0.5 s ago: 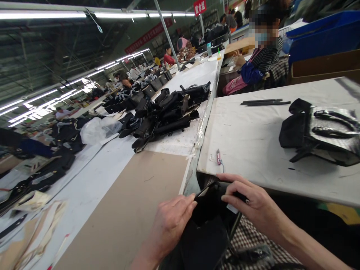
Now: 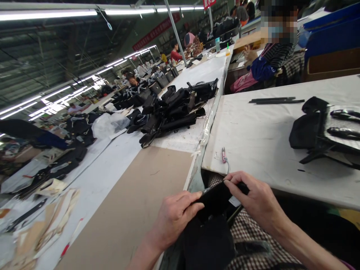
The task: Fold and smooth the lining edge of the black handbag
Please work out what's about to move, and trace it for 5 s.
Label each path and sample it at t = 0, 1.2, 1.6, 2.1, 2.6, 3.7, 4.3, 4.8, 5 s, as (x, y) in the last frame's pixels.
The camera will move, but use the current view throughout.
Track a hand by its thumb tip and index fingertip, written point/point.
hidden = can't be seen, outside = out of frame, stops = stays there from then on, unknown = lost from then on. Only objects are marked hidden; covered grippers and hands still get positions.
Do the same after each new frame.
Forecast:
black handbag with black lining: (213, 229) (216, 225) (217, 228) (218, 234) (227, 215) (220, 210) (223, 212) (224, 221) (228, 221)
left hand: (200, 207)/(203, 198) (196, 204)/(194, 214) (204, 205)/(198, 218) (228, 200)/(223, 206) (215, 174)/(210, 191) (202, 184)/(205, 172) (206, 177)/(208, 183) (213, 191)/(221, 186) (228, 213)/(227, 189)
right hand: (228, 182)/(233, 188) (230, 183)/(235, 190) (234, 188)/(238, 195) (236, 196)/(239, 203) outside/(245, 257) (239, 202)/(228, 184) (241, 200)/(233, 189) (243, 201)/(233, 191) (243, 199)/(235, 192)

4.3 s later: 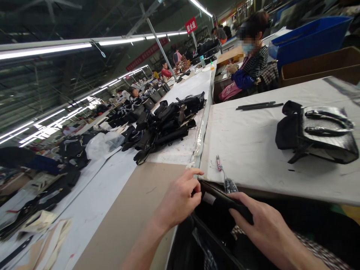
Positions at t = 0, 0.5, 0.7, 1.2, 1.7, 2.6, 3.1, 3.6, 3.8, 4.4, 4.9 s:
black handbag with black lining: (217, 227) (218, 235) (221, 235) (225, 230) (229, 233) (219, 247) (217, 248) (218, 244) (219, 249) (225, 231) (226, 257)
left hand: (197, 191)/(199, 197) (205, 205)/(212, 198) (220, 227)/(217, 201) (218, 195)/(216, 199) (217, 191)/(219, 192) (212, 207)/(215, 218) (202, 208)/(202, 215) (203, 202)/(204, 209) (203, 205)/(203, 213) (232, 239)/(209, 195) (194, 239)/(208, 224)
right hand: (234, 210)/(226, 200) (235, 211)/(226, 202) (235, 210)/(227, 203) (236, 207)/(225, 194) (229, 202)/(225, 197) (223, 212)/(219, 216) (225, 212)/(219, 214) (228, 211)/(213, 199) (230, 215)/(214, 204) (222, 200)/(212, 198) (224, 211)/(214, 214)

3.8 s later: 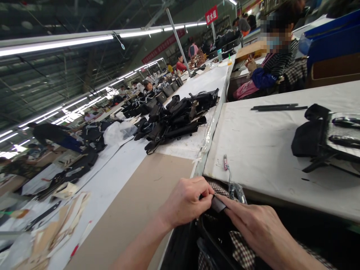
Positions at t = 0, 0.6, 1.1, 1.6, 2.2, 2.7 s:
black handbag with black lining: (218, 236) (226, 222) (224, 243) (223, 240) (225, 243) (227, 247)
left hand: (207, 197)/(207, 203) (232, 229)/(214, 188) (196, 223)/(210, 213) (200, 213)/(202, 207) (200, 217)/(203, 209) (205, 207)/(207, 214)
right hand: (232, 210)/(217, 198) (226, 195)/(216, 193) (226, 205)/(216, 206) (216, 202)/(206, 197) (213, 197)/(212, 203) (216, 202)/(213, 207)

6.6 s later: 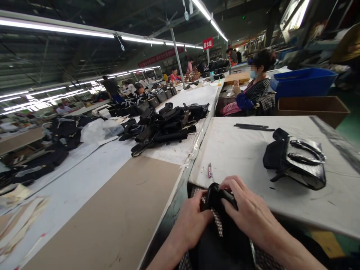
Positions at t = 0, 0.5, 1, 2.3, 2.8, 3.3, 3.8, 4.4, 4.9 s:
black handbag with black lining: (224, 234) (217, 236) (215, 238) (214, 246) (208, 214) (221, 224) (223, 240) (226, 240) (227, 235)
left hand: (211, 216)/(216, 196) (211, 224)/(207, 199) (210, 229)/(207, 201) (210, 224)/(202, 228) unknown
right hand: (228, 199)/(222, 193) (214, 199)/(212, 196) (222, 201)/(214, 202) (206, 191)/(206, 196) (205, 200)/(207, 200) (213, 199)/(213, 203) (222, 203)/(220, 209) (228, 202)/(223, 207) (227, 200)/(222, 202)

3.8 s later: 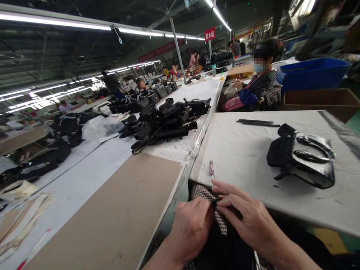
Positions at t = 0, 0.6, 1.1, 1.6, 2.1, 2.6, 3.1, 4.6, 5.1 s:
black handbag with black lining: (224, 244) (227, 244) (227, 239) (225, 238) (230, 246) (227, 244) (224, 243) (241, 249) (233, 239)
left hand: (209, 207)/(212, 215) (210, 205)/(213, 212) (212, 204)/(217, 197) (214, 201)/(220, 197) (220, 204)/(219, 203) (214, 196)/(213, 204) (200, 194)/(198, 203) (236, 198)/(234, 199) (232, 203)/(229, 205)
right hand: (222, 205)/(220, 212) (229, 204)/(224, 209) (228, 202)/(223, 204) (226, 198)/(222, 199) (224, 199)/(227, 201) (225, 193)/(226, 192) (244, 248)/(232, 211) (255, 229)/(238, 209) (234, 209)/(223, 206)

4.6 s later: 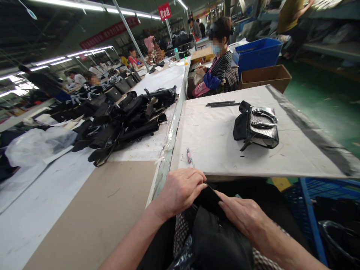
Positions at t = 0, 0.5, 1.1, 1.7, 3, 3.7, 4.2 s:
black handbag with black lining: (214, 234) (207, 227) (207, 223) (209, 219) (209, 224) (210, 225) (206, 219)
left hand: (206, 185)/(204, 187) (202, 193)/(199, 195) (195, 188)/(196, 191) (198, 184)/(200, 187) (195, 187)/(195, 191) (195, 183)/(189, 182) (184, 188)/(191, 185)
right hand: (224, 208)/(209, 195) (206, 196)/(197, 196) (209, 195)/(197, 178) (206, 185)/(202, 182) (206, 187)/(207, 192) (205, 183)/(208, 184) (204, 182)/(194, 177)

